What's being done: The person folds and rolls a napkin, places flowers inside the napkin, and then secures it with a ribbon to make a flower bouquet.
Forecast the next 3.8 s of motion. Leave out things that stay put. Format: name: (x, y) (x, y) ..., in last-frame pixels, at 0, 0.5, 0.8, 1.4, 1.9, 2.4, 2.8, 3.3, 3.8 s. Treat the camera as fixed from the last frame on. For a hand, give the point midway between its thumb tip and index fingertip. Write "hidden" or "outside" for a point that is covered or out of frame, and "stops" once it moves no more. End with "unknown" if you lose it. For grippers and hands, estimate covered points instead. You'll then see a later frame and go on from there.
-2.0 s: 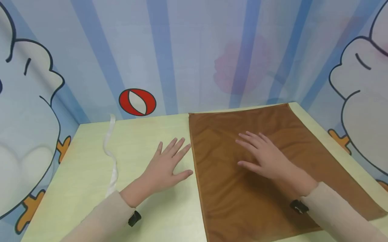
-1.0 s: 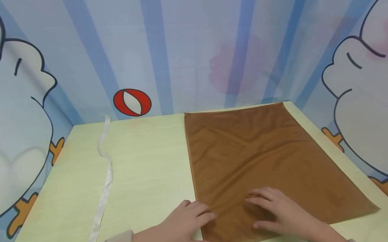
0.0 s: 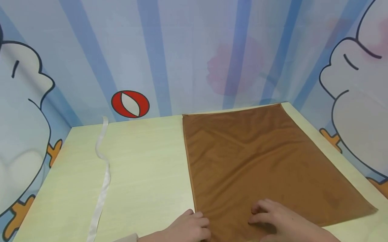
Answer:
brown cloth napkin: (259, 164) (259, 164) (260, 163) (260, 162) (260, 161) (262, 157) (262, 153) stops
left hand: (208, 235) (207, 227) (206, 216) (212, 187) (221, 165) (228, 144) (236, 129) (243, 120) (249, 116)
right hand: (247, 222) (249, 224) (248, 224) (250, 210) (250, 194) (253, 172) (255, 158) (253, 139) (255, 130)

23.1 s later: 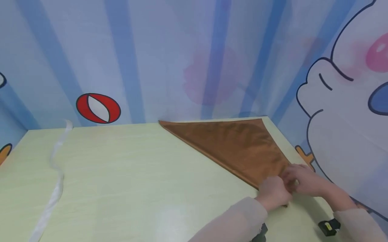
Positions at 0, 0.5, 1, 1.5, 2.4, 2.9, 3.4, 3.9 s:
left hand: (278, 189) (275, 186) (275, 188) (270, 186) (268, 181) (260, 180) (261, 185) (257, 181)
right hand: (279, 183) (277, 183) (273, 181) (274, 180) (268, 174) (265, 176) (263, 176) (261, 176)

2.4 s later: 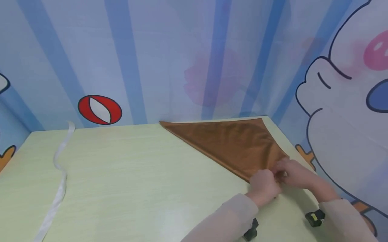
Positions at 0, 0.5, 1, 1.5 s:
left hand: (268, 180) (261, 179) (262, 184) (257, 180)

